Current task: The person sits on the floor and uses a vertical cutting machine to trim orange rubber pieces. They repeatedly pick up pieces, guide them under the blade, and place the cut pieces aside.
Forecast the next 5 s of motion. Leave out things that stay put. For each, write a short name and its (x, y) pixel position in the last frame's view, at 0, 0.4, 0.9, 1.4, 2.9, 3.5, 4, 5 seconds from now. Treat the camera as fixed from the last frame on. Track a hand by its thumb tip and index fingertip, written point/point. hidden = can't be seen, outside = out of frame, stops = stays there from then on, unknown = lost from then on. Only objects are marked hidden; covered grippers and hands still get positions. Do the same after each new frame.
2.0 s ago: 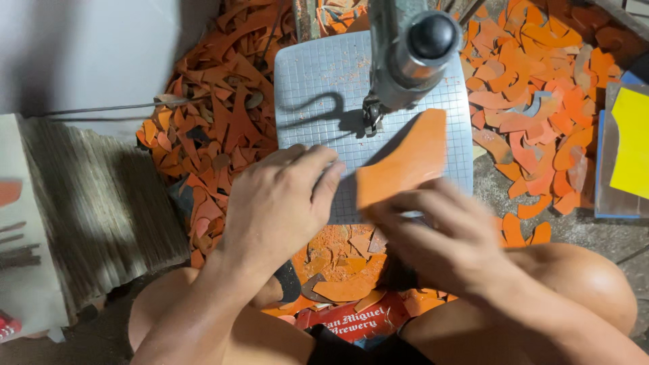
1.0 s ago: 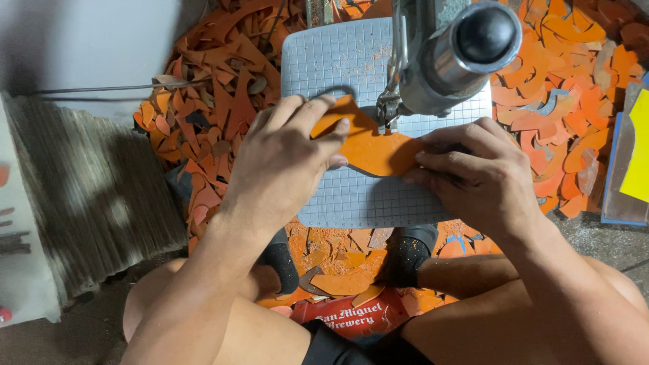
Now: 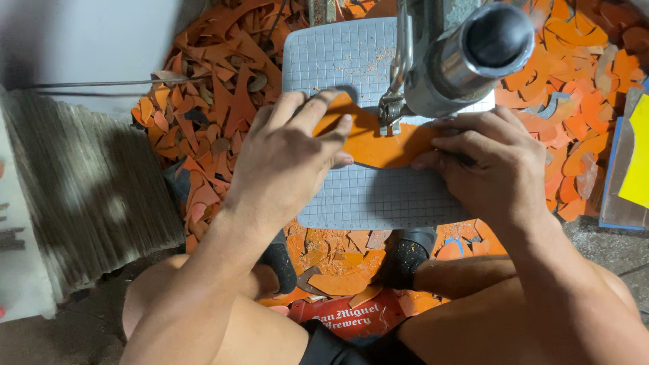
bright orange curved rubber piece: (380, 144) (386, 145) (392, 145) (389, 150) (383, 121) (382, 113) (378, 105) (362, 92)
left hand: (353, 163)/(345, 130) (365, 173)/(351, 137) (378, 173)/(365, 142) (375, 193)/(360, 144) (401, 197)/(385, 166) (374, 190)/(376, 149) (363, 185)/(363, 146) (368, 173)/(366, 134)
right hand: (422, 158)/(436, 140) (443, 135)/(455, 120) (443, 111)/(453, 90) (433, 119)/(447, 97) (417, 142)/(416, 128) (402, 169)/(418, 153) (397, 178)/(414, 154) (410, 156)/(415, 125)

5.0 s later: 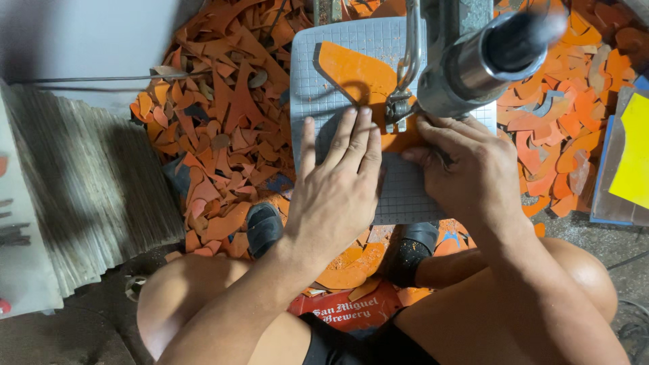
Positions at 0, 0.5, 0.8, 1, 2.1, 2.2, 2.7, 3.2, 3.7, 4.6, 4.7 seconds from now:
bright orange curved rubber piece: (369, 86) (366, 78) (362, 76) (359, 74) (352, 46) (349, 35) (579, 75) hidden hidden (565, 113) (565, 113)
small rounded orange rubber offcut: hidden hidden hidden hidden (384, 86) (382, 82) (373, 73) (381, 110) (153, 61) hidden hidden
left hand: (374, 166)/(372, 128) (385, 160)/(374, 121) (380, 153)/(372, 121) (377, 153)/(370, 119) (348, 135)/(371, 93) (342, 132)/(387, 92) (336, 126)/(363, 80) (361, 94)/(359, 88) (234, 104)/(210, 84) (365, 209)/(370, 180) (370, 201)/(374, 175)
right hand: (414, 150)/(420, 119) (414, 140)/(440, 126) (416, 132)/(440, 124) (418, 128)/(435, 116) (431, 94)/(453, 58) (426, 76)/(444, 43) (552, 107)/(583, 92) (433, 145)/(449, 136) (365, 156)/(375, 154) (455, 197)/(441, 176) (453, 190)/(443, 163)

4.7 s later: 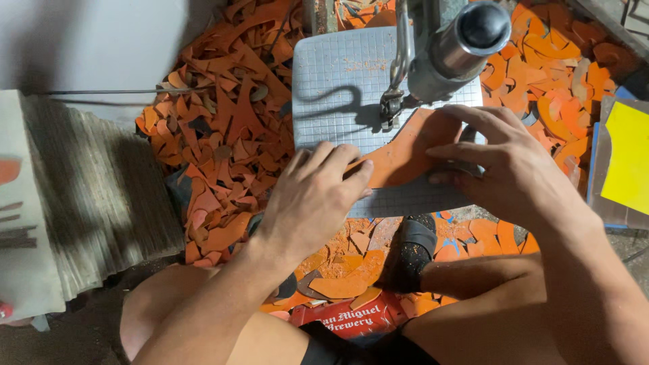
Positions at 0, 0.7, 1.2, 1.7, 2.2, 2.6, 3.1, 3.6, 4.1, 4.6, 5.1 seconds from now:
dull orange curved rubber piece: (408, 151) (406, 139) (401, 136) (398, 133) (395, 130) (392, 127) (385, 131) (377, 124) (384, 114) (391, 121) (396, 129)
left hand: (364, 189)/(367, 164) (356, 165)/(368, 144) (350, 152)/(362, 136) (354, 139)/(353, 124) (345, 120)/(350, 101) (355, 103)/(345, 88) (364, 150)/(348, 128) (396, 170)/(353, 125) (381, 146)/(354, 106) (368, 126)/(370, 96) (383, 141)/(356, 106)
right hand: (442, 178)/(432, 152) (446, 150)/(440, 120) (434, 153)/(440, 126) (430, 152)/(437, 129) (424, 154)/(433, 138) (396, 155)/(427, 137) (424, 174)/(420, 140) (414, 183)/(416, 152) (395, 184)/(407, 153) (375, 177)/(395, 152) (415, 161)/(409, 125)

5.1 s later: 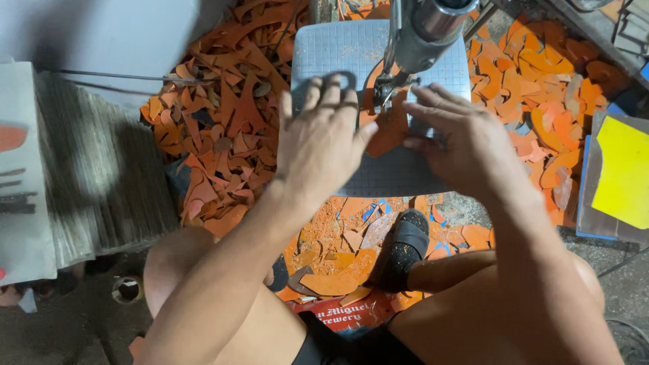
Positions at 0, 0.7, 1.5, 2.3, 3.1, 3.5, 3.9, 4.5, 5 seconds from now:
dull orange curved rubber piece: (385, 117) (381, 106) (381, 98) (381, 78) (376, 65) (377, 42) hidden hidden hidden
left hand: (374, 127)/(350, 95) (383, 140)/(358, 106) (371, 121)/(361, 87) (365, 106)/(366, 87) (363, 72)/(373, 70) (345, 53)/(364, 31) (242, 139)/(236, 143) (321, 240)/(311, 224) (320, 241)/(318, 219)
right hand: (402, 146)/(398, 112) (400, 140)/(403, 99) (393, 131)/(407, 97) (400, 110)/(406, 91) (398, 101)/(407, 93) (452, 66)/(446, 50) (524, 109)/(524, 93) (534, 131)/(541, 111) (540, 135)/(552, 113)

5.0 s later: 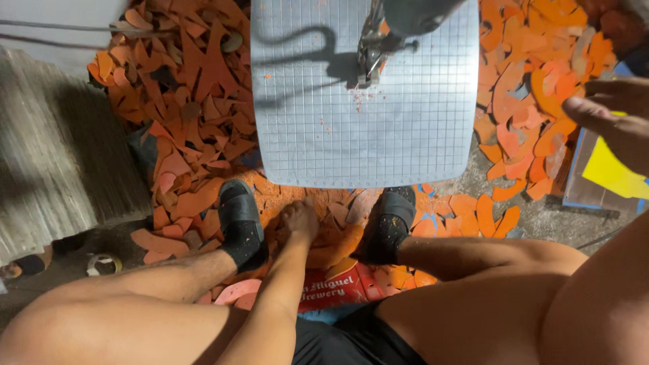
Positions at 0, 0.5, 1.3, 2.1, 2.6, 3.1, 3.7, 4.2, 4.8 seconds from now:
orange rubber piece with dark stain: hidden hidden (357, 246) (487, 114) (353, 149) (338, 120) (344, 108) (349, 105) (363, 107)
left hand: (307, 219)/(305, 196) (302, 199)/(285, 184) (339, 236)/(337, 232) (349, 161)/(346, 125) (305, 169)/(308, 140) (311, 149)/(307, 106) (317, 122)/(315, 88) (325, 133)/(315, 101) (342, 139)/(323, 109)
right hand: (562, 112)/(580, 84) (552, 115)/(576, 82) (529, 146)/(540, 114) (536, 121)/(558, 99) (321, 228)/(314, 207) (396, 159)/(395, 135) (395, 143)/(398, 122) (405, 131)/(410, 110) (426, 95)/(445, 76)

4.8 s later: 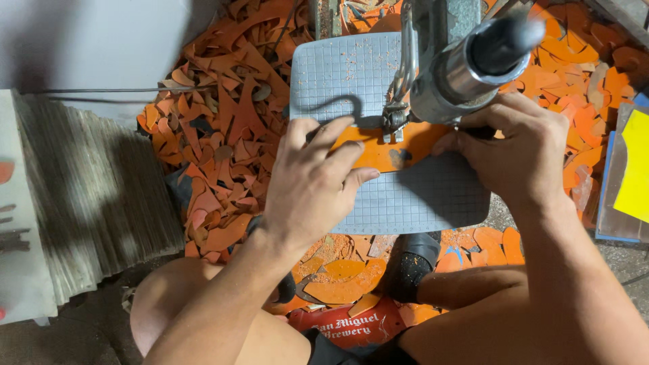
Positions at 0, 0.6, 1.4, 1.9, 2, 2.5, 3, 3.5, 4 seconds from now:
orange rubber piece with dark stain: (390, 148) (393, 146) (380, 156) (386, 147) (386, 144) (387, 129) (391, 120) (383, 109) (373, 103)
left hand: (374, 176)/(358, 151) (397, 175)/(378, 160) (361, 202)/(359, 169) (384, 195)/(378, 171) (385, 195)/(381, 170) (386, 195)/(385, 157) (342, 186)/(368, 127) (356, 194)/(365, 125) (360, 193)/(369, 122)
right hand: (443, 136)/(459, 122) (463, 85)/(472, 85) (403, 172)/(414, 144) (413, 158)/(417, 132) (414, 157)/(418, 131) (413, 151)/(417, 128) (372, 186)/(392, 187) (390, 175)/(406, 165) (400, 168)/(409, 158)

